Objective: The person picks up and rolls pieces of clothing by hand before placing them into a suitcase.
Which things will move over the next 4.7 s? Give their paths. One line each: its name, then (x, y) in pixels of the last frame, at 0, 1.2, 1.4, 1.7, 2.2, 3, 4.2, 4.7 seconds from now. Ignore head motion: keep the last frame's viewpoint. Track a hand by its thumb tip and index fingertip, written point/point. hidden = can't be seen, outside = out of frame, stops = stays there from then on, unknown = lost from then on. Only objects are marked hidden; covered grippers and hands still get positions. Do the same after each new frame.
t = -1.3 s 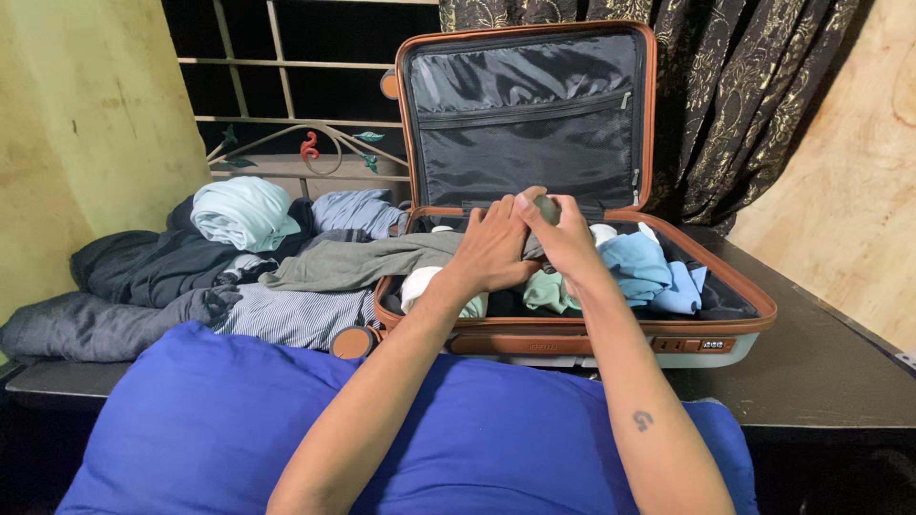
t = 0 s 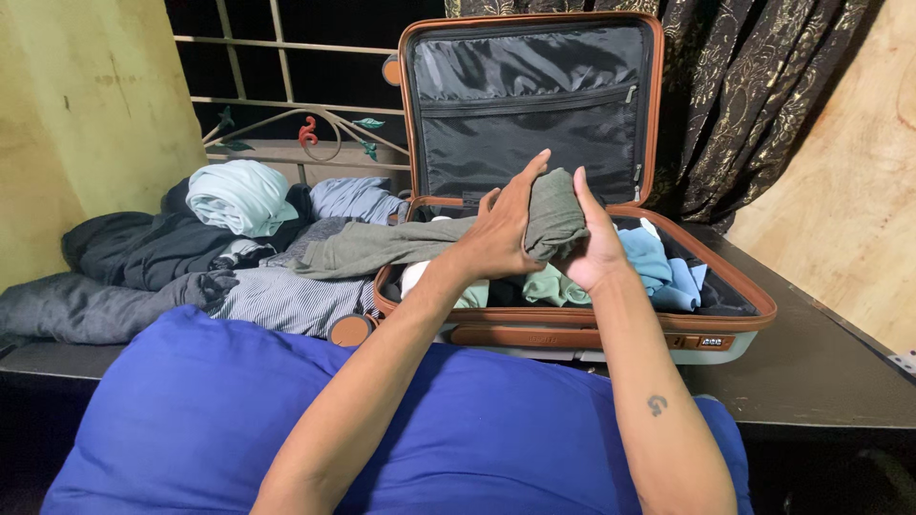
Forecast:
olive gray garment: (544, 219) (539, 214) (534, 211) (541, 200) (552, 203) (536, 223) (538, 192) (554, 193)
left hand: (547, 272)/(542, 158) (547, 260)/(545, 157) (525, 250)/(531, 168) (497, 200)/(527, 161) (527, 235)/(539, 157) (534, 256)/(531, 172) (540, 236)/(525, 137) (518, 241)/(527, 163)
right hand: (584, 171)/(546, 180) (532, 190)/(538, 190) (556, 178)/(557, 181) (570, 171)/(570, 174) (584, 167)/(549, 181) (543, 180)/(558, 187) (578, 173)/(540, 191) (588, 162)/(587, 170)

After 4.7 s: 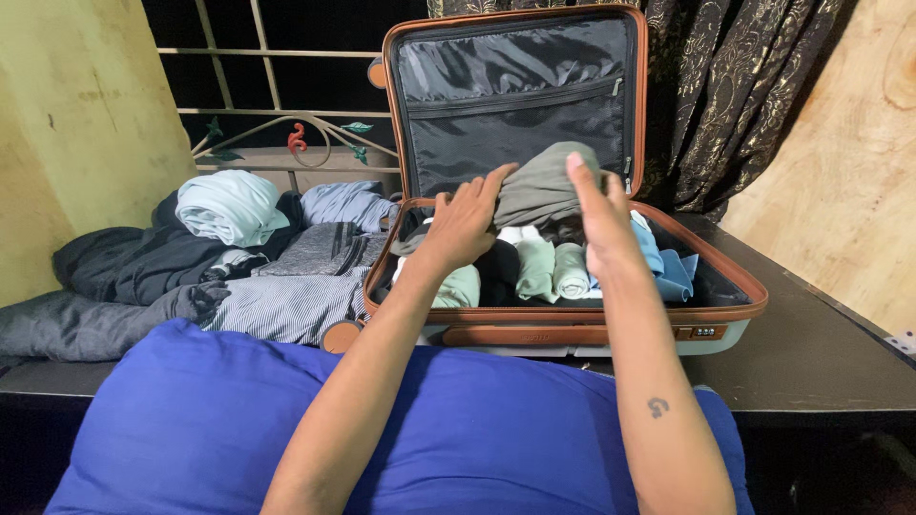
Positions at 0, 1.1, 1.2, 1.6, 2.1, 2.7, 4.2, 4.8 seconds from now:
olive gray garment: (541, 192) (536, 194) (541, 206) (529, 268) (515, 279) stops
left hand: (508, 241)/(512, 162) (535, 232)/(507, 154) (543, 243)/(517, 157) (527, 242)/(524, 223) (531, 294)/(513, 259) (512, 301)/(503, 253) (346, 178)/(378, 180) (347, 173)/(379, 168)
right hand: (572, 159)/(573, 167) (579, 155)/(529, 178) (579, 162)/(538, 183) (545, 222)/(535, 244) (535, 265)/(540, 277) (529, 264)/(538, 268) (697, 211)/(631, 187) (690, 198)/(628, 179)

